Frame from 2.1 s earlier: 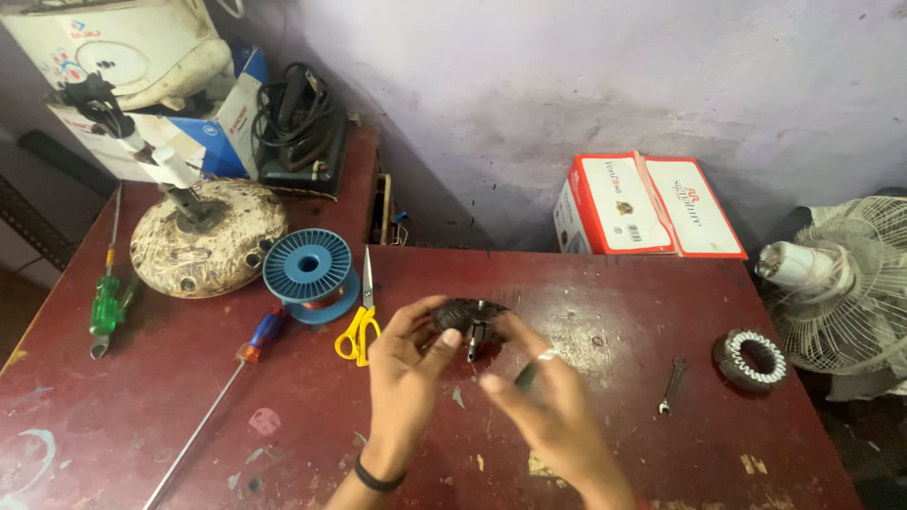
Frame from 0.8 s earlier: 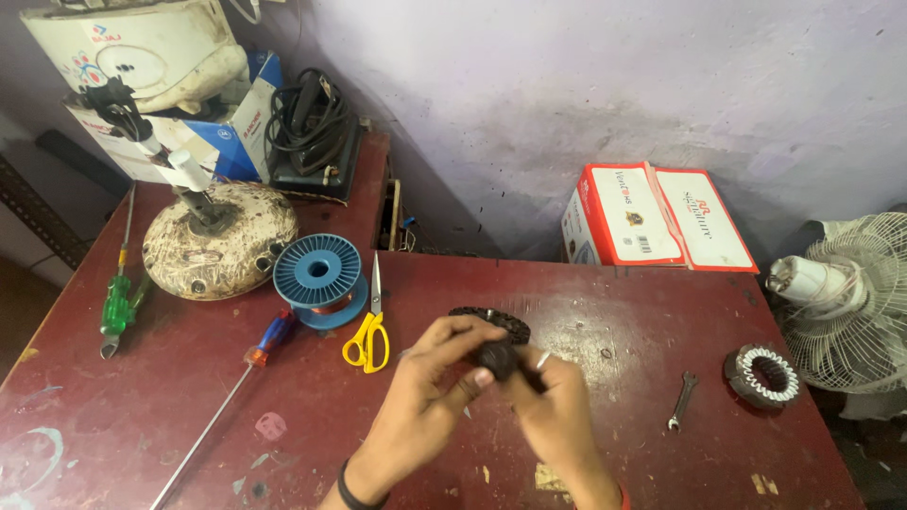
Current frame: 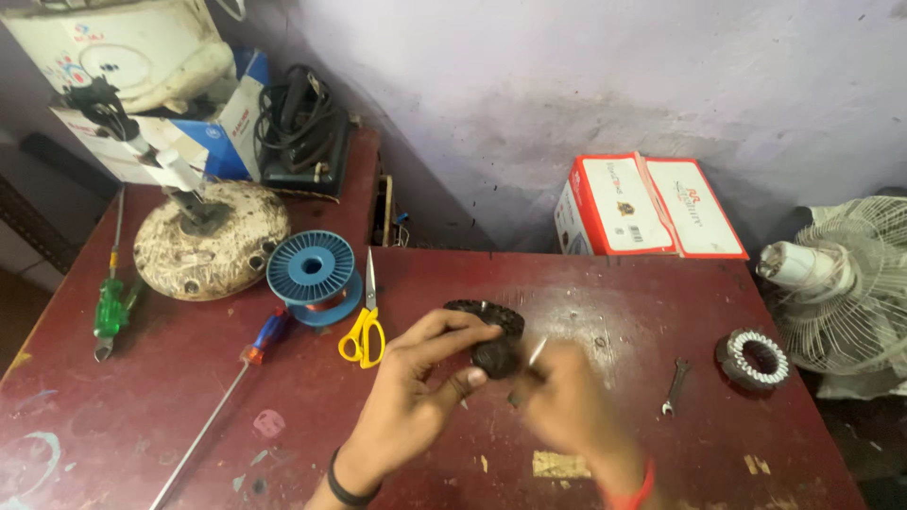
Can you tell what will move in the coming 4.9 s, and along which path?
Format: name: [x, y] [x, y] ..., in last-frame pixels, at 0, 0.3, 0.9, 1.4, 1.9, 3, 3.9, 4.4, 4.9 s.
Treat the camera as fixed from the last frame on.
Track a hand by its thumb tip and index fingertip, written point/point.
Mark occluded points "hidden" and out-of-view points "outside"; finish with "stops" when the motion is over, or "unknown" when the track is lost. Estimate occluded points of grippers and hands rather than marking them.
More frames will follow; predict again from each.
dark ball of wound wire: [496, 356] [493, 372] [480, 362] [486, 363] [468, 342] [476, 410] [446, 345] [428, 314] [495, 449]
left hand: [481, 386]/[497, 338] [482, 391]/[498, 348] [472, 387]/[485, 342] [477, 383]/[488, 337] [465, 370]/[472, 328] [467, 425]/[484, 390] [443, 361]/[439, 331] [425, 325]/[421, 299] [494, 457]/[501, 434]
right hand: [517, 378]/[500, 372] [510, 332]/[498, 323] [508, 353]/[503, 356] [497, 338]/[483, 341] [468, 382]/[461, 381] [480, 369]/[480, 362] [470, 343]/[476, 336] [472, 352]/[483, 333] [507, 339]/[507, 338]

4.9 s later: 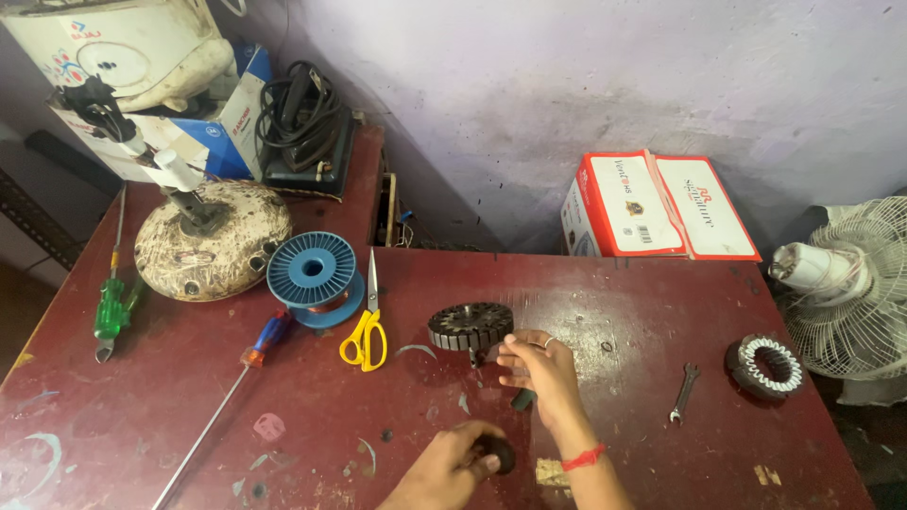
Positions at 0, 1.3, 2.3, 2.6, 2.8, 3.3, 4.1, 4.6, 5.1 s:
dark ball of wound wire: [496, 455] [440, 321] [429, 325] stops
dark slotted fan stator with shaft: [471, 324] [471, 330] [463, 336] [465, 338] [463, 337] [460, 338] stops
left hand: [495, 463]/[502, 440] [445, 323]/[441, 299] [429, 323]/[437, 310] stops
right hand: [510, 341]/[511, 339] [492, 338]/[481, 333] [503, 339]/[508, 352] [529, 353]/[518, 362] [506, 364]/[498, 366] [473, 368]/[475, 367] [484, 438]/[482, 441] [461, 364]/[456, 368] [505, 394]/[498, 400]

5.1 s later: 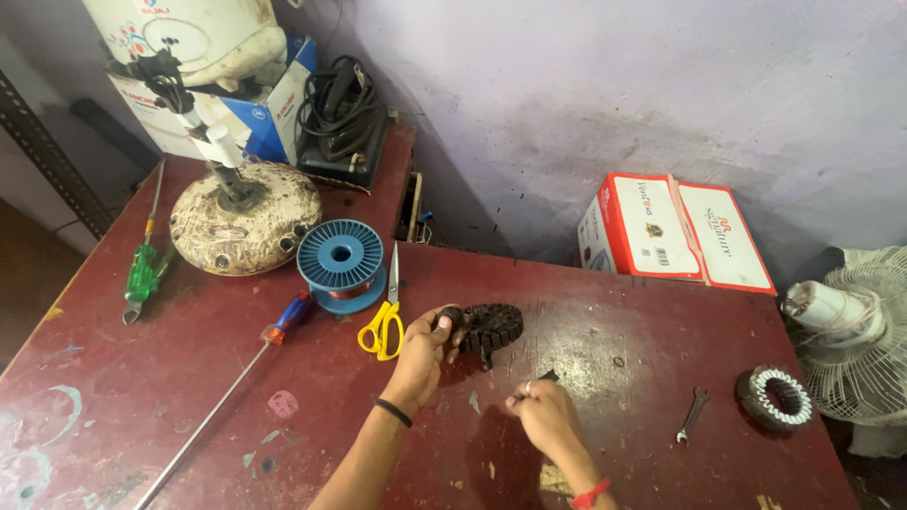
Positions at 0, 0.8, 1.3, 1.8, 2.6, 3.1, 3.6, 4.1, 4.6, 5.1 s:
right hand: [517, 395]/[509, 400] [522, 404]/[513, 388] [490, 345]/[483, 348] [501, 448]/[500, 453] [508, 331]/[502, 336] [538, 326]/[535, 325] [508, 365]/[507, 370] [533, 353]/[548, 359] [507, 385]/[499, 381] [508, 396]/[505, 404]

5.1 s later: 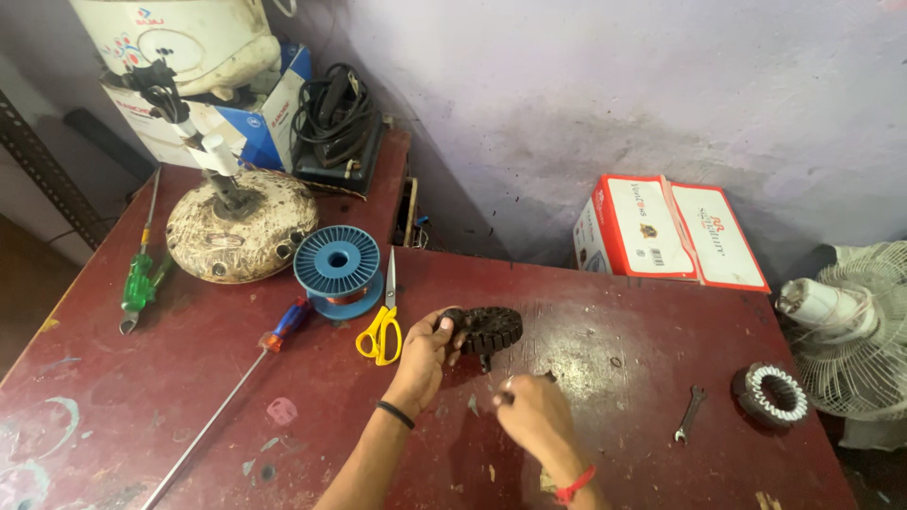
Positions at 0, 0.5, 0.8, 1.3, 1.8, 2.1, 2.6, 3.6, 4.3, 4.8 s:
dark ball of wound wire: [451, 319] [453, 319] [454, 318] [453, 319] [442, 325] [441, 326] [461, 336] [512, 293] [511, 280] [523, 283]
dark slotted fan stator with shaft: [489, 329] [487, 329] [490, 329] [490, 330] [484, 329] [483, 331] [493, 345] [508, 342] stops
left hand: [449, 318]/[461, 312] [449, 318]/[463, 311] [451, 318]/[465, 314] [451, 318]/[464, 311] [437, 327]/[449, 318] [438, 324]/[450, 317] [464, 333]/[477, 336] [509, 293]/[522, 282] [506, 285]/[519, 266] [515, 293]/[511, 265]
right hand: [507, 399]/[503, 407] [516, 346]/[507, 347] [528, 378]/[522, 388] [561, 342]/[550, 353] [589, 432]/[582, 439] [683, 398]/[675, 412] [516, 380]/[523, 349] [517, 328]/[518, 315] [513, 301]/[498, 284] [523, 301]/[519, 278]

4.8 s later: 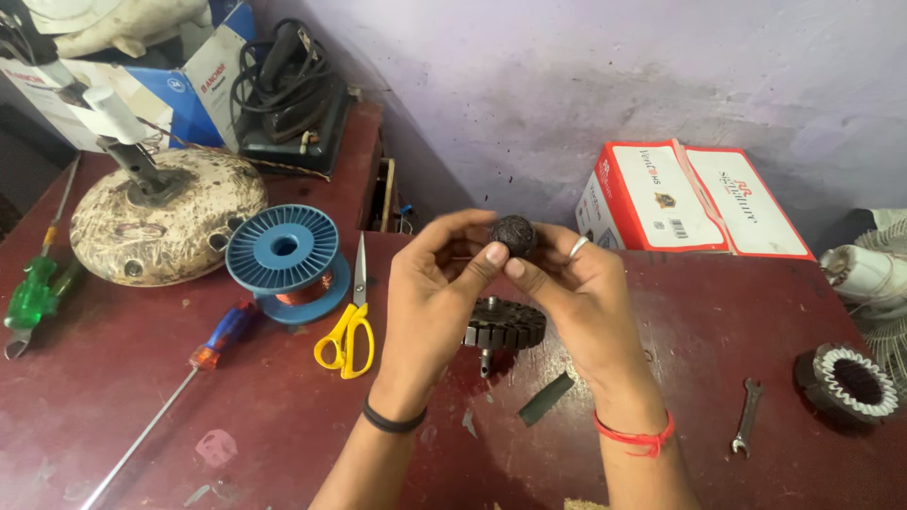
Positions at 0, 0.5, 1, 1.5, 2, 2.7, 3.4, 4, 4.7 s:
dark ball of wound wire: [512, 237] [524, 241] [530, 250] [442, 202] [277, 186] [541, 284] [518, 269] [469, 209] [496, 212]
left hand: [501, 252]/[493, 213] [519, 260]/[517, 218] [524, 270]/[519, 222] [439, 219]/[420, 170] [293, 215]/[244, 165] [530, 299]/[540, 254] [511, 290]/[523, 242] [471, 229]/[458, 185] [495, 230]/[482, 189]
right hand: [513, 261]/[506, 232] [523, 271]/[521, 232] [523, 275]/[525, 242] [479, 336]/[470, 333] [602, 340]/[604, 306] [592, 254]/[594, 249] [526, 329]/[521, 325] [499, 443]/[488, 437] [512, 298]/[514, 318]

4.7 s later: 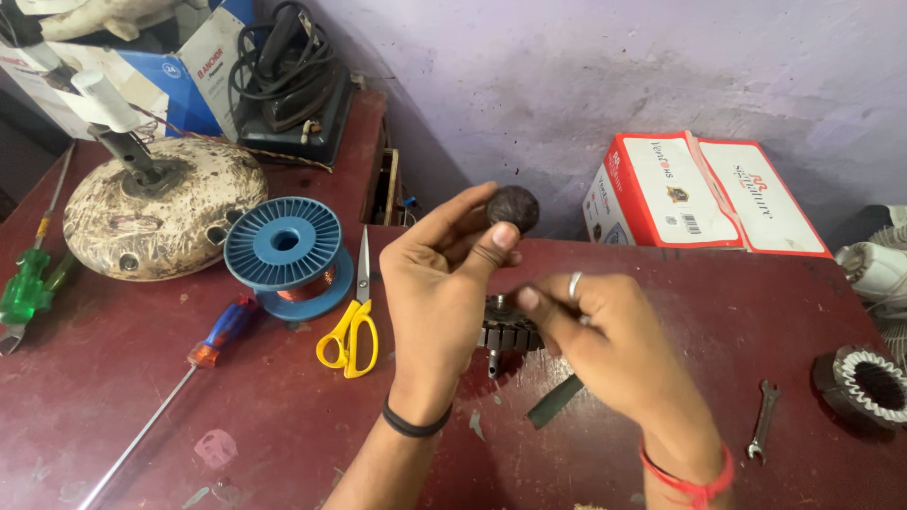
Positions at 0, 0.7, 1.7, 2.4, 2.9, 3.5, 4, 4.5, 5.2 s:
dark ball of wound wire: [512, 210] [528, 244] [579, 301] [546, 247] [549, 250] [550, 246] [558, 254] [566, 262] [533, 240]
left hand: [511, 229]/[497, 185] [519, 267]/[523, 215] [558, 314]/[572, 269] [531, 260]/[534, 211] [541, 268]/[552, 220] [543, 268]/[548, 218] [546, 279]/[555, 220] [555, 286]/[567, 229] [523, 264]/[530, 215]
right hand: [526, 300]/[527, 320] [527, 341]/[514, 328] [609, 248]/[604, 236] [567, 279]/[563, 279] [586, 285]/[586, 277] [581, 304]/[580, 294] [529, 330]/[520, 323] [551, 292]/[554, 297] [529, 318]/[532, 307]

